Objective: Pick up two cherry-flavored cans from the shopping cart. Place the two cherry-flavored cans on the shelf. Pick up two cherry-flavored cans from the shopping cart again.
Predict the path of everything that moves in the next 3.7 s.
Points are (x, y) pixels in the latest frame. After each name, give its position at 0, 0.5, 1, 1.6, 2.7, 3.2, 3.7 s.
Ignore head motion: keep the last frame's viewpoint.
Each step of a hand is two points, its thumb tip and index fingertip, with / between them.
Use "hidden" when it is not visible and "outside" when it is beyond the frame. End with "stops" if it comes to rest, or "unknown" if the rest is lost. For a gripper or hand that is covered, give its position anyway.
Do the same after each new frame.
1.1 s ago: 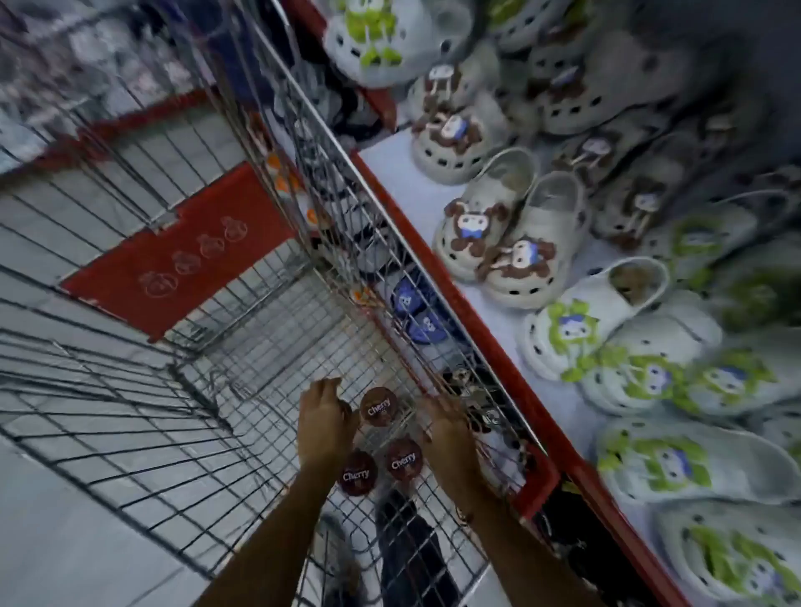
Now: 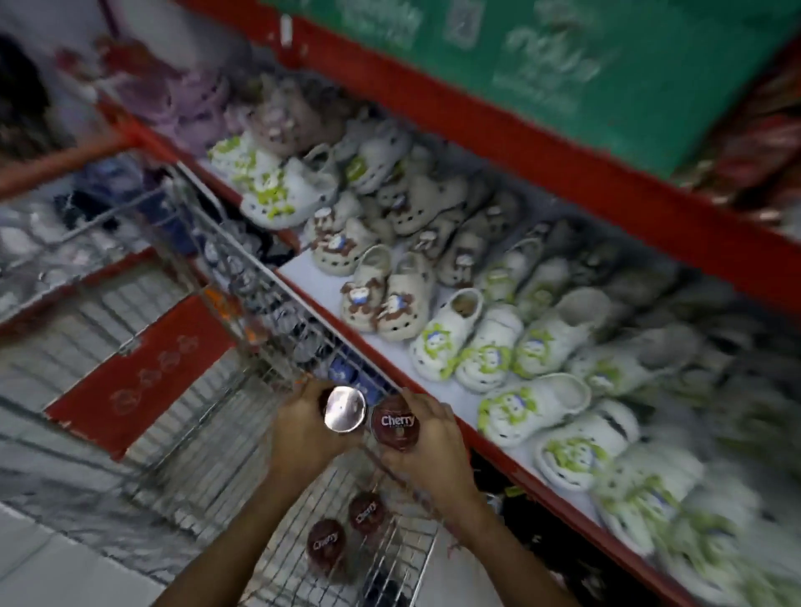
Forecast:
round dark red Cherry tin: (343, 408) (703, 266) outside outside hidden hidden hidden
round dark red Cherry tin: (397, 423) outside outside outside hidden hidden hidden
round dark red Cherry tin: (325, 541) hidden hidden hidden (330, 534) (336, 560) (338, 549)
round dark red Cherry tin: (367, 511) hidden hidden hidden (365, 507) (370, 538) (375, 508)
left hand: (367, 441)/(340, 392) (741, 338)/(696, 231) outside outside (335, 503)/(322, 476) (341, 526)/(318, 513) (348, 530)/(322, 511)
right hand: (371, 444)/(402, 388) (758, 366)/outside outside outside (374, 495)/(365, 461) (362, 535)/(353, 484) (365, 512)/(363, 464)

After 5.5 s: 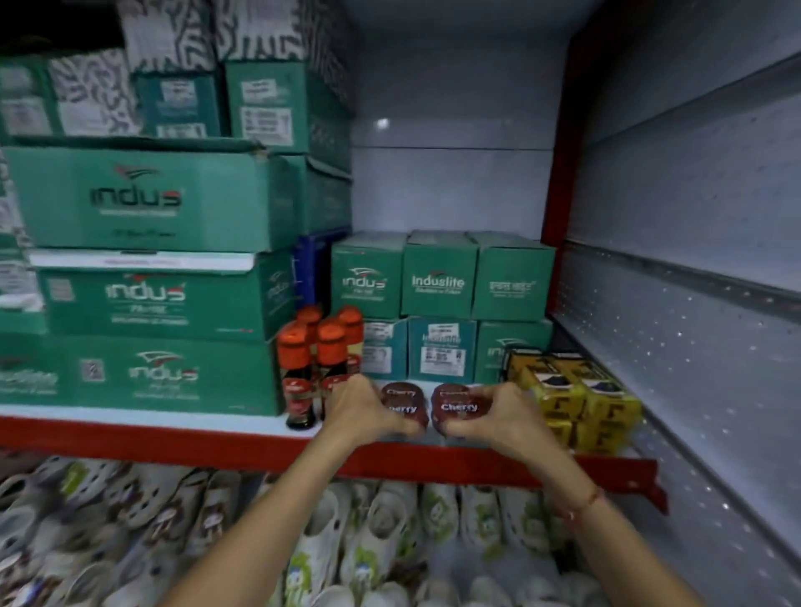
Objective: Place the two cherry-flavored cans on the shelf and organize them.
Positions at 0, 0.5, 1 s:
left hand: (431, 427)/(381, 419) (437, 397)/(414, 388) (413, 395)/(409, 383)
right hand: (440, 427)/(459, 407) (450, 394)/(450, 380) (459, 402)/(450, 385)

